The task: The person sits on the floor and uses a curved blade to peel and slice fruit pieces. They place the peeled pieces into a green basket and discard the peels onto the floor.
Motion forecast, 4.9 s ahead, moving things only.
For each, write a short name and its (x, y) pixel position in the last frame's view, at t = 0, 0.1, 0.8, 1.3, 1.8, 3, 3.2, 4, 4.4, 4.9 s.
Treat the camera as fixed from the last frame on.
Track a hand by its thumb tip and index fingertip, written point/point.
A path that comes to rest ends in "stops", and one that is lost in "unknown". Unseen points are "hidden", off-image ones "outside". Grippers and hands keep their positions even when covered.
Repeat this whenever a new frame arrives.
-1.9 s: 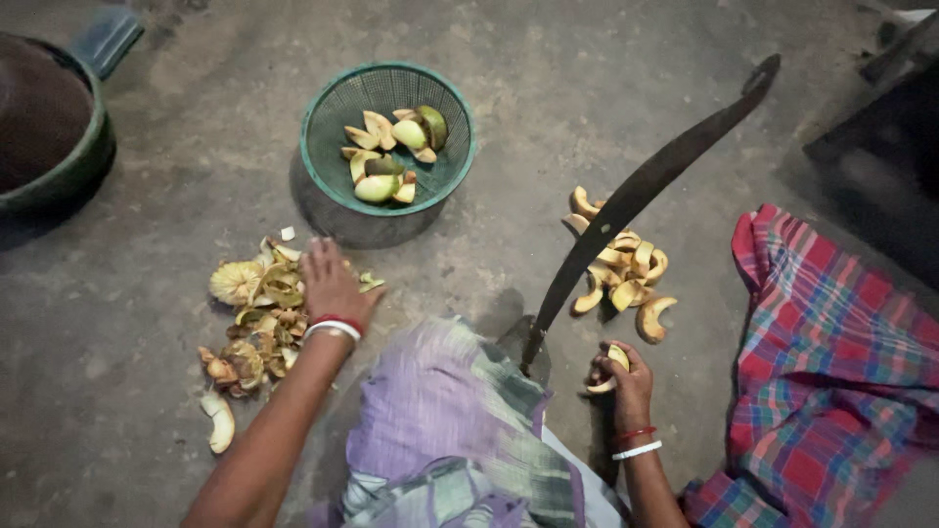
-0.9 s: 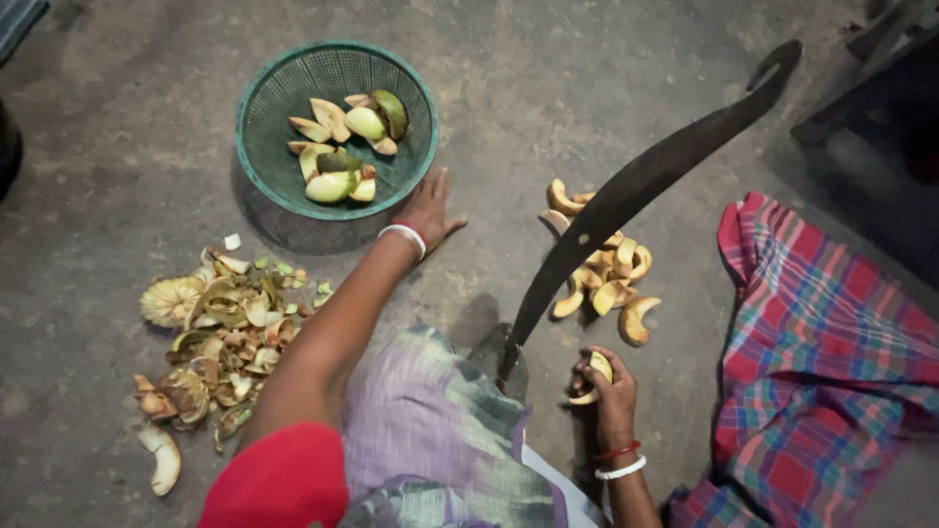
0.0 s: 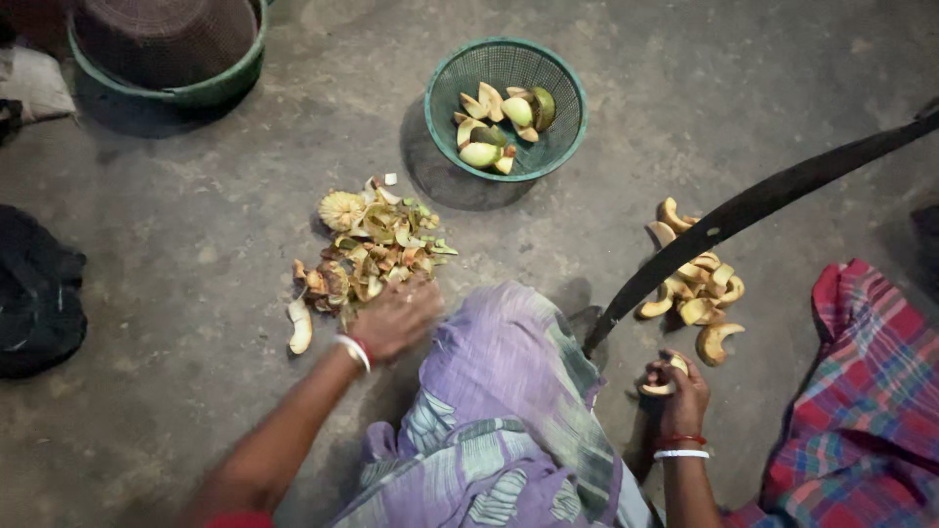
green plastic mesh basket: (506, 110) (506, 110) (506, 110) (506, 110) (506, 110) (506, 110) (513, 113) (483, 202) (468, 215) (617, 102)
pile of fruit peels: (373, 252) (370, 243) (341, 224) (337, 216) (338, 220) (336, 232) stops
round fruit core: (326, 282) (320, 274) (241, 253) stops
bunch of unpeeled green fruit pieces: (502, 126) (502, 126) (502, 126) (502, 126) (502, 126) (502, 126) (510, 128) hidden hidden (467, 202)
left hand: (425, 329)/(444, 300) (411, 303)/(430, 269) (464, 322)/(482, 292) (369, 225)/(375, 222) (351, 265)/(324, 213) (449, 212)/(454, 162) (490, 190)/(502, 173) (435, 220)/(435, 213) (419, 236)/(415, 222) (598, 166)/(622, 157)
right hand: (667, 366)/(667, 351) (667, 366)/(668, 352) (663, 370)/(663, 355) (662, 368)/(663, 353) (662, 369)/(663, 354) (671, 377)/(670, 360) (672, 378)/(670, 362) (675, 374)/(672, 360) (677, 377)/(679, 363) (659, 388)/(672, 373)

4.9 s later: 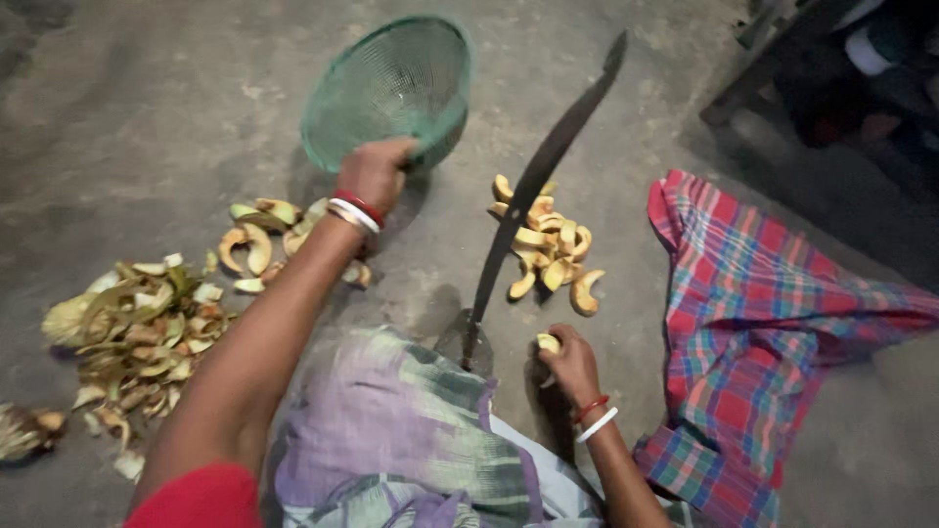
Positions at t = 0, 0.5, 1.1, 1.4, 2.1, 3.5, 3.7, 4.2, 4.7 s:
green plastic mesh basket: (387, 95) (406, 130) (406, 130) (406, 130) (406, 130) (419, 137) (484, 154) (511, 164) (511, 164)
bunch of peeled yellow fruit slices: (543, 242) (543, 242) (545, 238) (550, 238) (519, 144) (409, 153) (472, 164) (496, 176) (496, 176)
few peeled yellow fruit slices: hidden hidden hidden hidden (559, 227) (574, 223) (546, 166) hidden hidden
few peeled yellow fruit slices: hidden hidden hidden (532, 287) (532, 287) (532, 287) (532, 287) (533, 278) (578, 251)
left hand: (396, 168)/(415, 151) (463, 275)/(476, 252) (524, 251)/(557, 195) (531, 254)/(558, 203) (500, 176)/(521, 113) (417, 213)/(434, 207) (458, 231)/(475, 224) (418, 236)/(427, 203) (413, 226)/(411, 208)
right hand: (544, 349)/(550, 330) (577, 320)/(623, 284) (553, 270)/(586, 215) (553, 260)/(580, 212) (538, 167)/(546, 114) (574, 214)/(570, 199) (553, 150)/(543, 139) (529, 301)/(527, 278) (593, 252)/(595, 227)

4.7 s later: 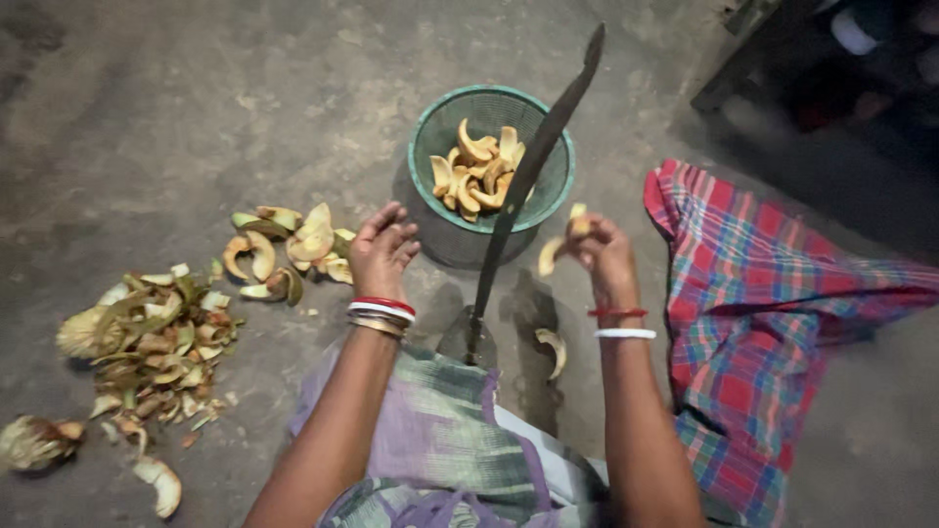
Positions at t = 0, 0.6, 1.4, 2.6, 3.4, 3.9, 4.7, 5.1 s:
green plastic mesh basket: (491, 158) (489, 163) (599, 219) stops
bunch of peeled yellow fruit slices: (477, 172) (477, 171) (598, 212) stops
curved pale fruit slice: (555, 351) (555, 351) hidden (507, 281) (524, 251) (504, 242) (513, 254) (522, 268)
left hand: (397, 223)/(394, 205) (422, 225)/(425, 211) (454, 237)/(459, 225) (496, 253)/(498, 235) (497, 254)/(501, 244) (465, 235)/(478, 235) (500, 262)/(504, 231) (507, 260)/(509, 246)
right hand: (577, 243)/(578, 218) (523, 223)/(523, 226) (537, 344)/(531, 316) (526, 276)/(510, 241) (536, 269)/(547, 222) (528, 271)/(525, 231) (529, 272)/(517, 265) (547, 240)/(533, 216)

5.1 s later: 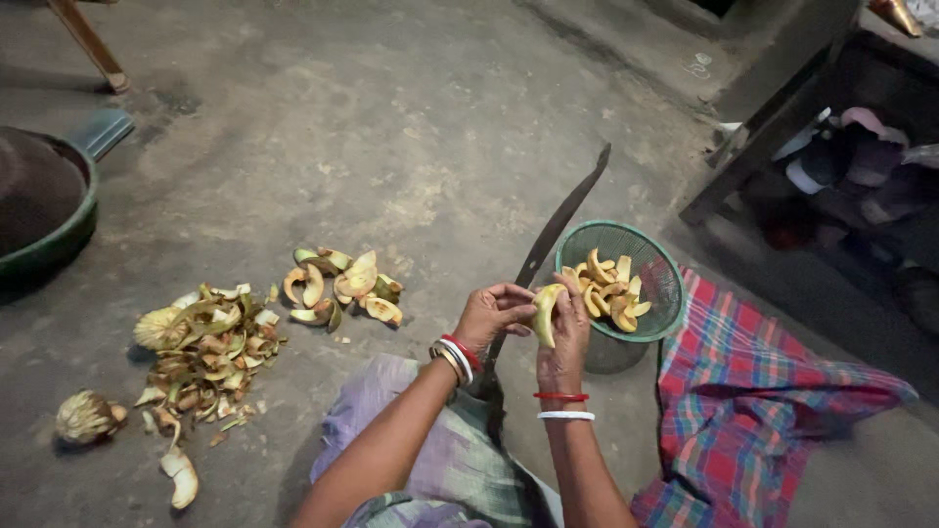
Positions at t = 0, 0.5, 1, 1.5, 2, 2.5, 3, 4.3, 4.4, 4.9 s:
curved pale fruit slice: (544, 312) (541, 297) (538, 291) (539, 291) (539, 290) (547, 282) (539, 293) (539, 292) stops
left hand: (530, 308)/(532, 298) (525, 296)/(526, 284) (522, 292)/(523, 282) (523, 287)/(523, 278) (522, 289)/(523, 279) stops
right hand: (565, 293)/(554, 275) (558, 278)/(552, 264) (547, 276)/(556, 257) (547, 276)/(559, 256) (549, 280)/(565, 262) (557, 277)/(573, 264) (559, 275)/(558, 260) (552, 265)/(547, 264) (554, 267)/(549, 262) (557, 271)/(558, 266)

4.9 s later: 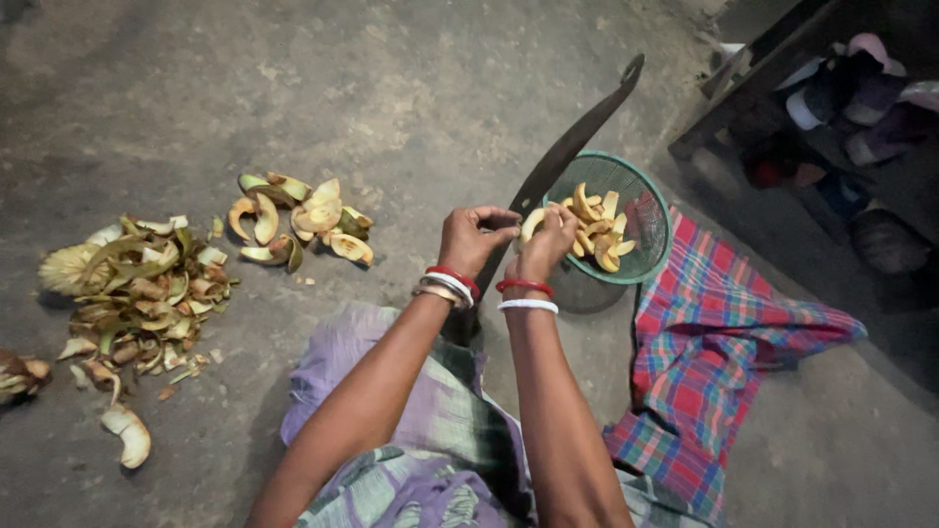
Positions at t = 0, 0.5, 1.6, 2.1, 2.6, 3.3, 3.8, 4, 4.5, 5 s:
left hand: (515, 235)/(516, 219) (517, 233)/(516, 220) (518, 239)/(520, 222) (518, 228)/(518, 214) (517, 235)/(519, 217) (516, 235)/(519, 220) (488, 205)/(483, 203) (509, 221)/(502, 194) (514, 235)/(517, 218) (514, 229)/(516, 219)
right hand: (552, 209)/(553, 203) (557, 202)/(550, 201) (555, 202)/(542, 196) (553, 197)/(546, 195) (560, 200)/(554, 201) (568, 201)/(564, 203) (570, 205)/(558, 202) (571, 202)/(558, 201) (577, 203)/(567, 204) (566, 195)/(556, 193)

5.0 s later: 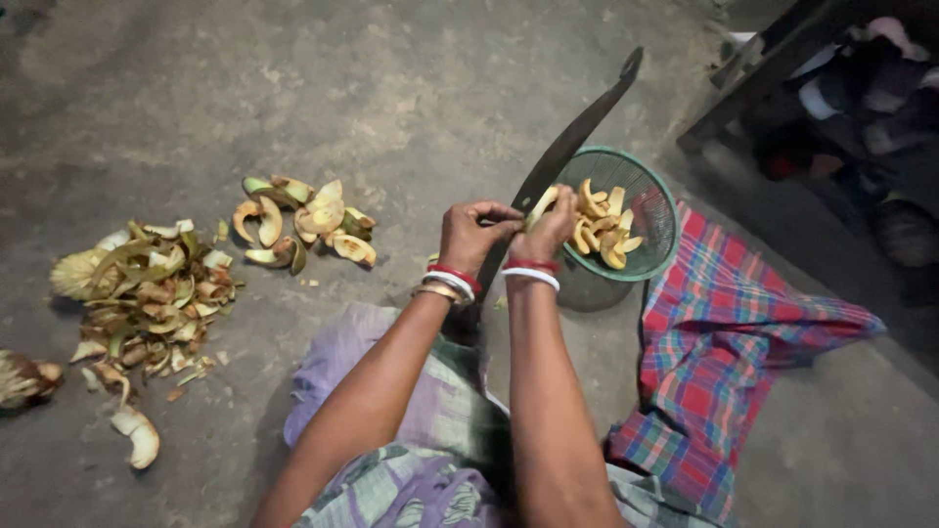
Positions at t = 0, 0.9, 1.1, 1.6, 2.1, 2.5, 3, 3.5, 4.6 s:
curved pale fruit slice: (541, 207) (545, 224) (546, 237) (547, 235) (544, 238) (537, 238) (543, 237) (539, 243) (534, 239)
right hand: (569, 191)/(559, 190) (564, 233)/(560, 215) (555, 251)/(556, 229) (549, 255)/(548, 231) (549, 251)/(544, 231) (536, 250)/(534, 232) (562, 249)/(551, 231) (550, 259)/(545, 238) (533, 253)/(533, 234)

